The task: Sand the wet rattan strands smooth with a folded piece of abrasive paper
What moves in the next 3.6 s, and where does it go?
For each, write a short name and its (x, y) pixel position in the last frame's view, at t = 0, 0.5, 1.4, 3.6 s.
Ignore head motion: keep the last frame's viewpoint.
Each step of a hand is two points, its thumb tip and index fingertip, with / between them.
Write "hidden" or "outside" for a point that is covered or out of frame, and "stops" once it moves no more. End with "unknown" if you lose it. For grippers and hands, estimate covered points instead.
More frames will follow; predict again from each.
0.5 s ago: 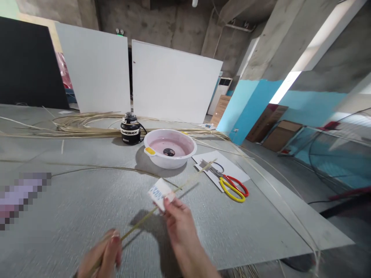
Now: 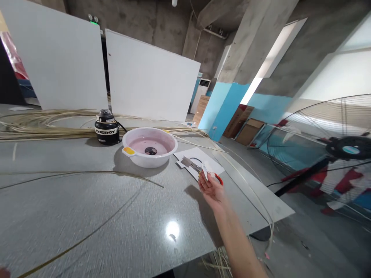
thin rattan strand: hidden hidden (125, 200) outside
folded white abrasive paper: (204, 171) (173, 177) (137, 191) (188, 163)
right hand: (204, 172)/(207, 172) (175, 179)/(175, 177) (141, 194)/(136, 190) (188, 168)/(190, 167)

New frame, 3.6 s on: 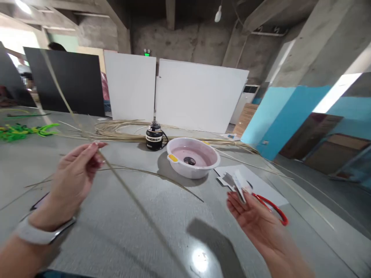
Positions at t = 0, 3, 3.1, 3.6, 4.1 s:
thin rattan strand: (101, 154) (109, 172) (124, 187) (167, 206) (173, 212)
folded white abrasive paper: (240, 185) (228, 195) (220, 194) (185, 196) (194, 189)
left hand: (93, 147)/(103, 144) (118, 183)/(103, 187) (135, 194)/(123, 194) (165, 218)/(155, 222) (167, 220)/(165, 228)
right hand: (241, 190)/(243, 189) (230, 199)/(230, 196) (223, 199)/(221, 194) (188, 201)/(180, 196) (197, 192)/(192, 190)

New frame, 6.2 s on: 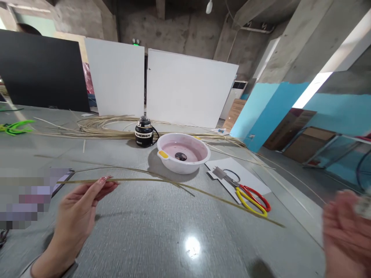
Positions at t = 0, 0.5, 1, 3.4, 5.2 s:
thin rattan strand: (136, 180) (117, 205) (103, 224) hidden (163, 228)
folded white abrasive paper: (203, 196) (167, 214) (166, 209) (203, 191) (217, 181)
left hand: (109, 179)/(107, 180) (131, 201)/(129, 202) (134, 208)/(134, 207) unknown

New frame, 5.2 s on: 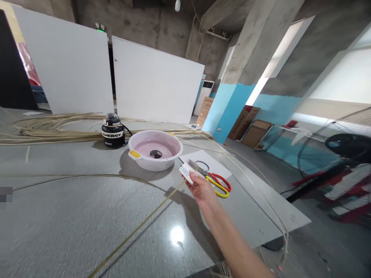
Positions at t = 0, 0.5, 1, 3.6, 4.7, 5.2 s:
thin rattan strand: (136, 229) (98, 223) (26, 210) (8, 221) (142, 200) (136, 238)
folded white abrasive paper: (187, 172) (199, 171) (183, 212) (169, 182) (123, 215) (186, 176)
right hand: (189, 172)/(192, 170) (199, 173)/(200, 170) (185, 213)/(183, 210) (172, 183)/(168, 182) (125, 217)/(124, 219) (188, 176)/(190, 173)

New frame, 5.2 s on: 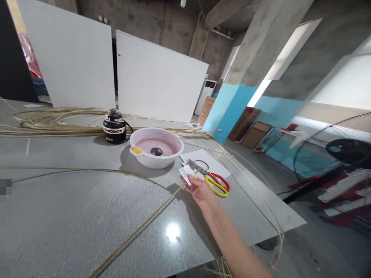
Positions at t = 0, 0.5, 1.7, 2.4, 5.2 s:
thin rattan strand: (136, 232) (107, 209) (116, 247) (106, 176) (158, 207)
folded white abrasive paper: (187, 175) (161, 188) (186, 174) (188, 190) (142, 211)
right hand: (189, 174)/(191, 172) (164, 188)/(161, 187) (187, 175)/(189, 170) (186, 188)/(188, 189) (147, 210)/(141, 215)

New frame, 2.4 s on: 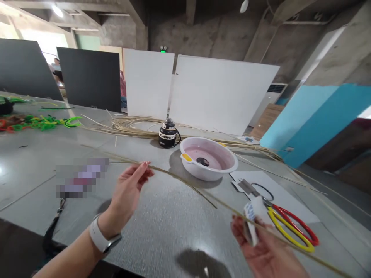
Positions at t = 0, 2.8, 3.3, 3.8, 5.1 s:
thin rattan strand: (174, 177) (215, 223) (178, 227) (165, 205) (143, 193)
folded white abrasive paper: (254, 219) (198, 220) (279, 219) (229, 220) (241, 198)
right hand: (254, 216)/(253, 218) (205, 221)/(196, 224) (289, 221)/(293, 222) (233, 223)/(224, 217) (243, 199)/(239, 196)

